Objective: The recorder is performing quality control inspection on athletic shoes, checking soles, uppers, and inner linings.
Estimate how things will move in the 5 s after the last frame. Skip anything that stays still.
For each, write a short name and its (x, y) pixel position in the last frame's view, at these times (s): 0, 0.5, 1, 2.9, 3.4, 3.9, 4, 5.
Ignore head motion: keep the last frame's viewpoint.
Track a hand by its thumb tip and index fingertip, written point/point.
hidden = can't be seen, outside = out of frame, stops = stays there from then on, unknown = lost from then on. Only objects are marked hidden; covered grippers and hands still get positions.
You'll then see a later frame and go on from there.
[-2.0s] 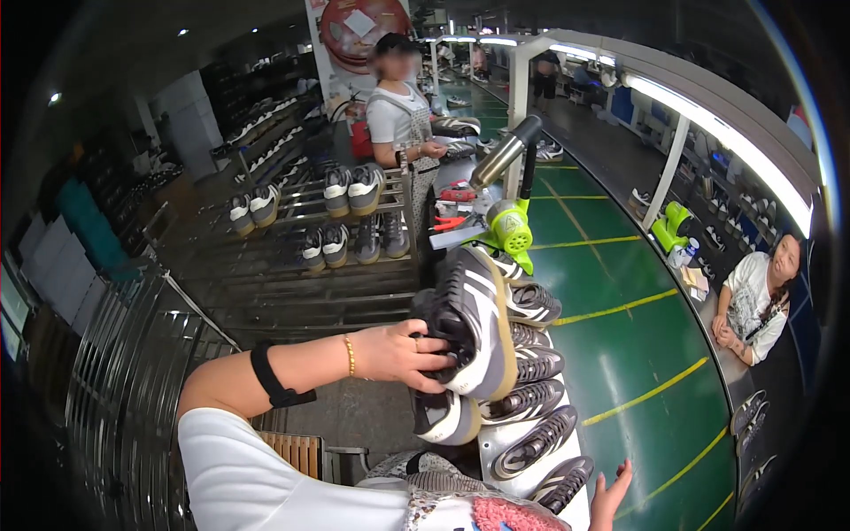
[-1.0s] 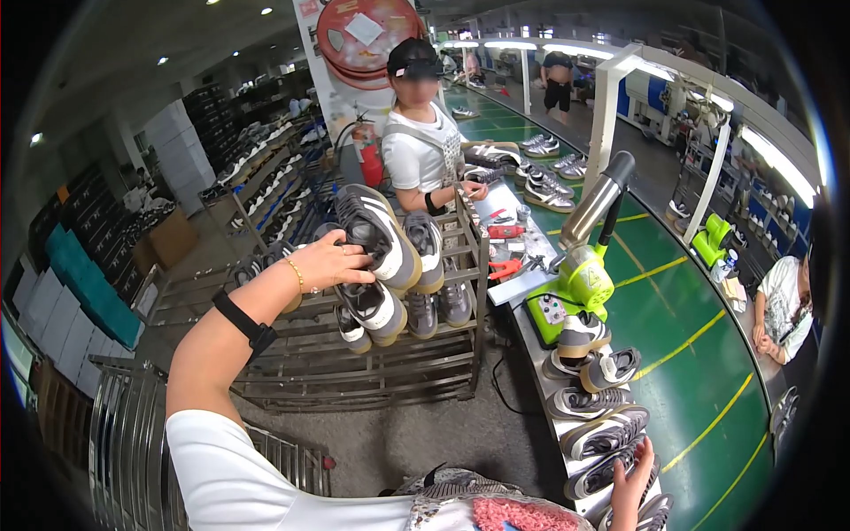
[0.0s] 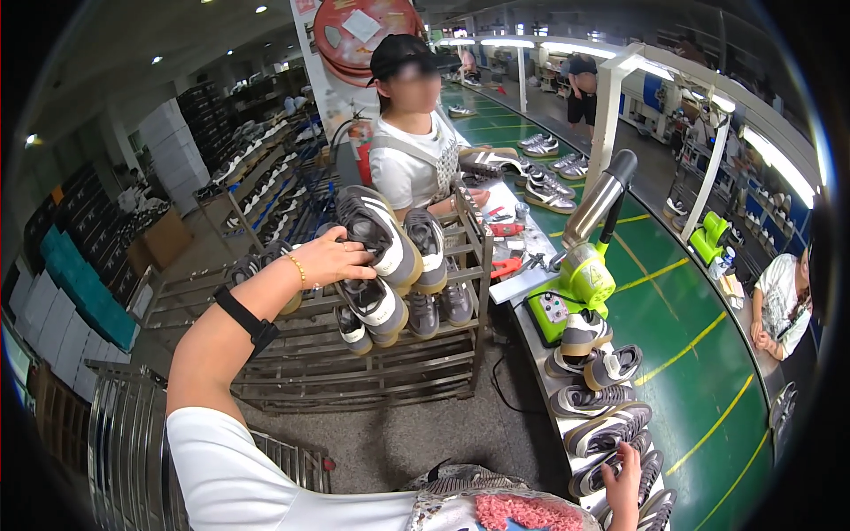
pair of grey striped sneakers: (377, 263) (370, 265) (381, 263) (740, 386) (740, 386) (740, 386) (740, 386) hidden
grey sneaker with white stripes: hidden (652, 519) (652, 519) (666, 524) (650, 525) (664, 522) (681, 506) (685, 516)
left hand: (351, 267)/(373, 275) (340, 271)/(363, 278) (347, 283)/(368, 293) (666, 430)/(667, 435) (610, 508)/(609, 488) (603, 451)/(609, 435) (623, 476)/(630, 452) (618, 494)/(630, 487)
right hand: (605, 471)/(624, 445) (593, 477)/(609, 450) (589, 476)/(606, 451) outside outside outside outside/(663, 524) outside/(642, 529)

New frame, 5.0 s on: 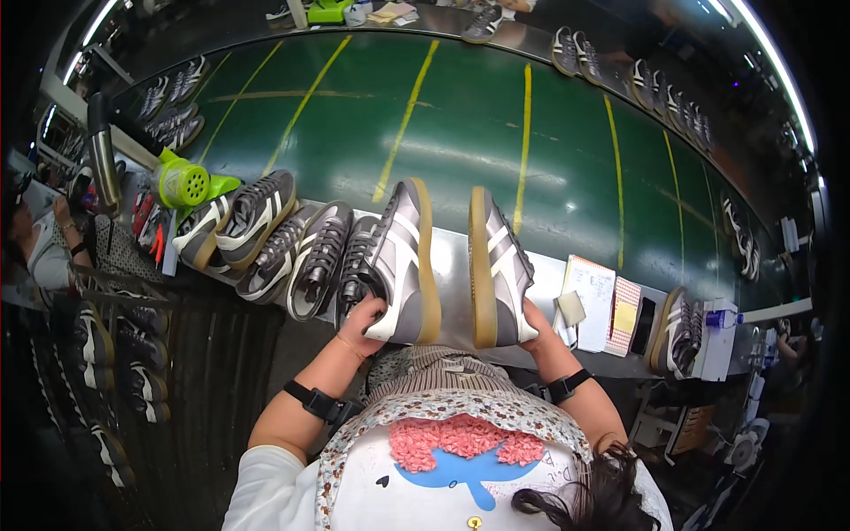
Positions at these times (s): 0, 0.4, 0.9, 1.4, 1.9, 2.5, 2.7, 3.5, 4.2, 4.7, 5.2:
grey sneaker with white stripes: (404, 263) (473, 260) (477, 260) (609, 173) (637, 183) stops
grey sneaker with white stripes: (498, 268) (543, 270) (541, 256) (625, 174) (583, 164) stops
grey sneaker with white stripes: (319, 259) (319, 259) (319, 259) (319, 259) (326, 258) (325, 252) (326, 246) (362, 243) (374, 266) (364, 243) (389, 227)
grey sneaker with white stripes: (357, 265) (357, 265) (357, 265) (357, 265) (357, 265) (382, 273) (402, 256) (427, 254) (428, 277) (448, 263) (441, 242)
left hand: (389, 308)/(398, 287) (459, 303)/(457, 270) (407, 314)/(407, 300) (321, 340)/(317, 327) (314, 296)/(301, 263) (308, 276)/(311, 253) (311, 274)/(323, 260) (345, 276)/(350, 244) (348, 275)/(352, 265) (337, 235)/(363, 242) (360, 222)/(391, 225)
right hand: (505, 297)/(494, 287) (527, 318)/(534, 295) (476, 333)/(483, 308) (602, 217)/(611, 194) (463, 298)/(472, 274) (398, 305)/(403, 280) (408, 289)/(410, 270) (435, 299)/(447, 260) (451, 307)/(463, 291) (471, 270)/(453, 264) (467, 249)/(438, 238)

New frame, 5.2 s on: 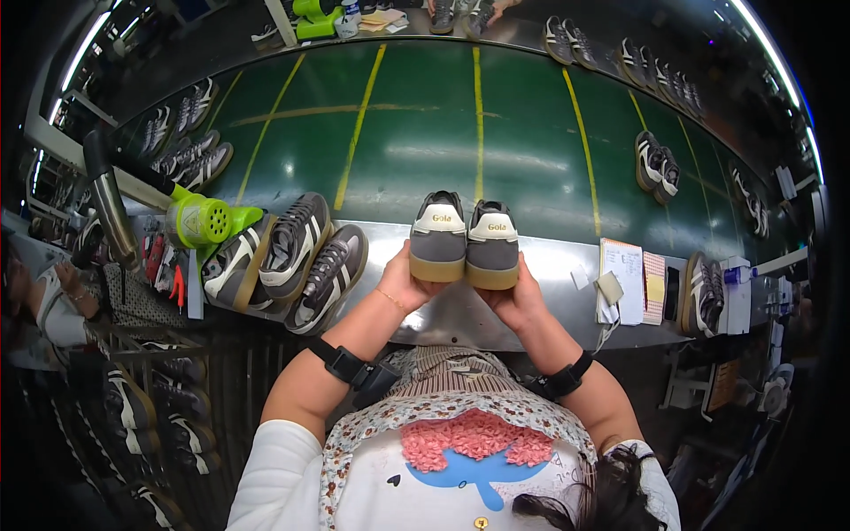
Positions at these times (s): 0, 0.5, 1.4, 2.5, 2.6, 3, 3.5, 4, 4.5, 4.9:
grey sneaker with white stripes: (438, 238) (443, 266) (467, 267) (611, 154) stops
grey sneaker with white stripes: (493, 246) (487, 260) (506, 251) (637, 158) stops
grey sneaker with white stripes: (236, 263) (236, 263) (236, 263) (244, 267) (246, 265) (239, 247) (407, 257) (468, 283) (466, 295) (468, 294)
grey sneaker with white stripes: (295, 243) (295, 243) (295, 243) (306, 245) (330, 233) (402, 227) (490, 249) (525, 283) (519, 293) (521, 292)
left hand: (410, 237)/(442, 236) (424, 283)/(427, 272) (393, 320)/(396, 308) (234, 275)/(245, 278) (236, 272)/(246, 275) (251, 273)/(265, 254) (409, 283)/(428, 274) (452, 318)/(451, 280) (450, 310)/(445, 293) (446, 301)/(442, 289)
right hand: (521, 248)/(490, 242) (510, 284)/(501, 281) (487, 329)/(497, 299) (328, 256)/(337, 236) (350, 251)/(350, 234) (420, 255)/(414, 238) (497, 280)/(487, 261) (533, 324)/(538, 287) (546, 310)/(542, 295) (539, 303)/(534, 290)

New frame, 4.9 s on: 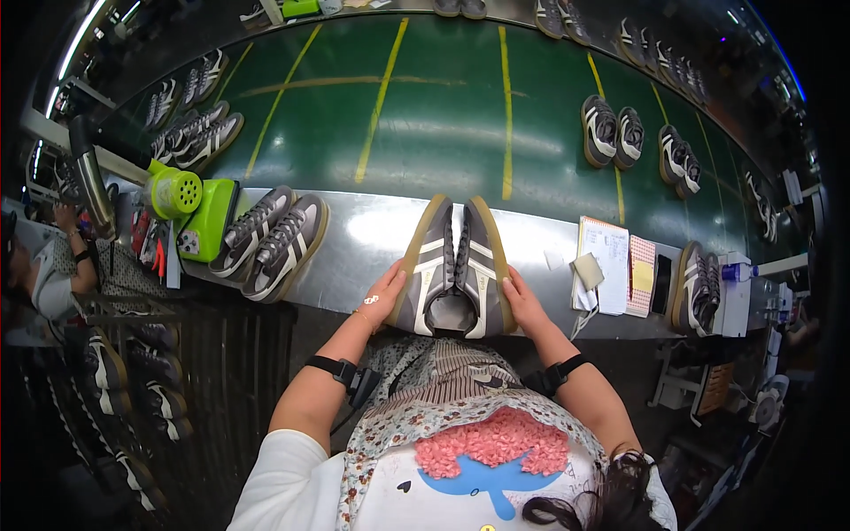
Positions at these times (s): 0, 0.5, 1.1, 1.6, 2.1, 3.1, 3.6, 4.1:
grey sneaker with white stripes: (425, 267) (418, 264) (421, 266) (403, 250) (403, 242) stops
grey sneaker with white stripes: (483, 268) (502, 270) (507, 272) (500, 271) (492, 280) (495, 283) (513, 277) (579, 269)
left hand: (404, 273)/(404, 262) (378, 271)/(394, 263) (377, 272)/(397, 266) (422, 243)/(387, 206) (507, 255)/(448, 178) (505, 254)/(446, 187) (524, 267)/(485, 182) (585, 282)/(571, 187)
right hand: (505, 281)/(503, 267) (534, 283)/(523, 268) (542, 285)/(528, 271) (540, 282)/(523, 267) (530, 313)/(519, 279) (530, 312)/(519, 280) (532, 340)/(531, 286) (566, 357)/(579, 298)

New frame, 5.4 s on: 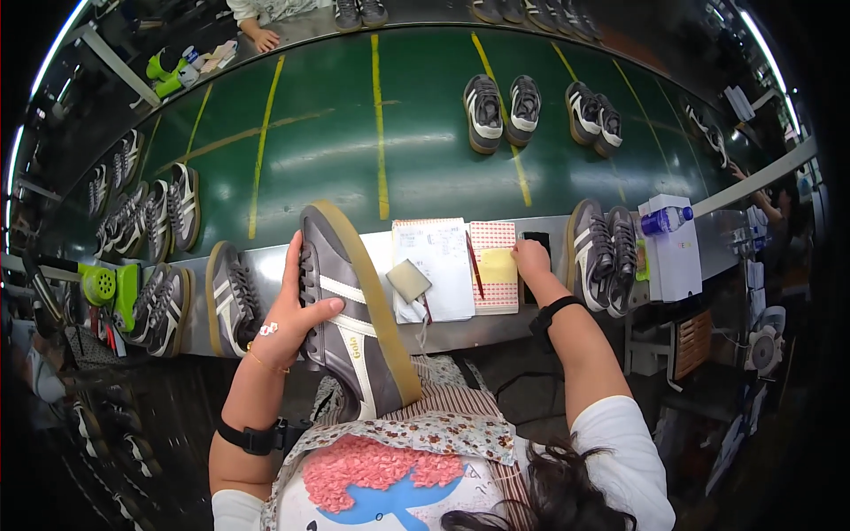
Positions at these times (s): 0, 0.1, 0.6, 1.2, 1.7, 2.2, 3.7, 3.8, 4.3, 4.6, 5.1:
grey sneaker with white stripes: (232, 299) (232, 299) (232, 299) (232, 299) (232, 299) (230, 298) (212, 301) (213, 301) (211, 300) (210, 298) (201, 294)
grey sneaker with white stripes: (352, 312) (354, 309) (362, 306) (362, 302) (333, 311) (347, 325) (249, 298) (250, 298) (246, 301) (244, 297) (234, 296)
grey sneaker with white stripes: (185, 206) (185, 206) (185, 206) (185, 206) (185, 206) (185, 206) (224, 208) (228, 208) (279, 213) (276, 288) (291, 281)
grey sneaker with white stripes: (158, 220) (158, 220) (158, 220) (158, 220) (158, 220) (158, 220) (180, 223) (184, 222) (274, 170) (305, 270) (324, 273)
left hand: (338, 307)/(303, 237) (341, 307)/(305, 237) (349, 312)/(307, 233) (349, 309)/(305, 232) (317, 308)/(275, 258) (266, 332)/(231, 309) (252, 366)/(241, 349) (252, 366)/(242, 349) (249, 367)/(237, 348) (248, 364)/(236, 342) (235, 354)/(223, 331)
right hand: (514, 254)/(517, 253) (516, 251)/(518, 252) (520, 245)/(521, 247) (395, 308)/(386, 299) (363, 358)/(335, 324) (339, 330)/(344, 297) (203, 184)/(194, 192) (206, 183)/(198, 190) (303, 214)/(315, 203) (304, 333)/(329, 321) (341, 308)/(352, 286)

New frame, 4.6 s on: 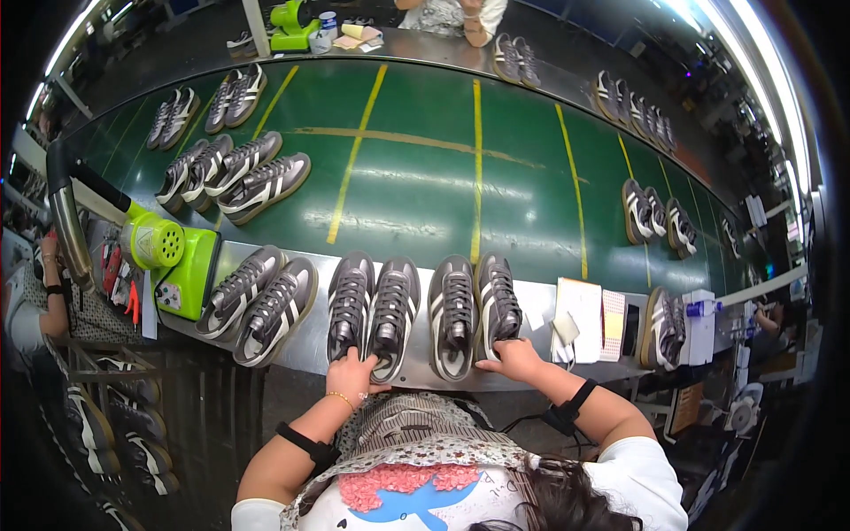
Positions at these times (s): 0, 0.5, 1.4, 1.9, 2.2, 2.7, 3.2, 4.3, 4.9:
grey sneaker with white stripes: (349, 308) (349, 302) (345, 317) (338, 309) (356, 325) outside hidden hidden hidden
grey sneaker with white stripes: (392, 316) (389, 313) (386, 318) (381, 312) (398, 321) outside hidden outside outside
grey sneaker with white stripes: (453, 316) (442, 309) (430, 310) (438, 311) (448, 300) (381, 331) (95, 485) (96, 463) (96, 463)
grey sneaker with white stripes: (498, 305) (488, 309) (510, 304) (482, 309) (491, 303) (264, 423) (82, 467) (95, 444) (95, 444)
left hand: (387, 391)/(372, 364) (382, 380)/(370, 351) (436, 377)/(435, 359) (377, 382)/(367, 346) (410, 383)/(390, 357) outside unknown
right hand: (480, 365)/(498, 355) (494, 344)/(505, 325) (524, 346)/(537, 318) (471, 376)/(459, 346) (471, 359)/(463, 336) (340, 410)/(311, 386) (129, 524)/(102, 499) (311, 441)/(295, 424) (440, 405)/(437, 391)

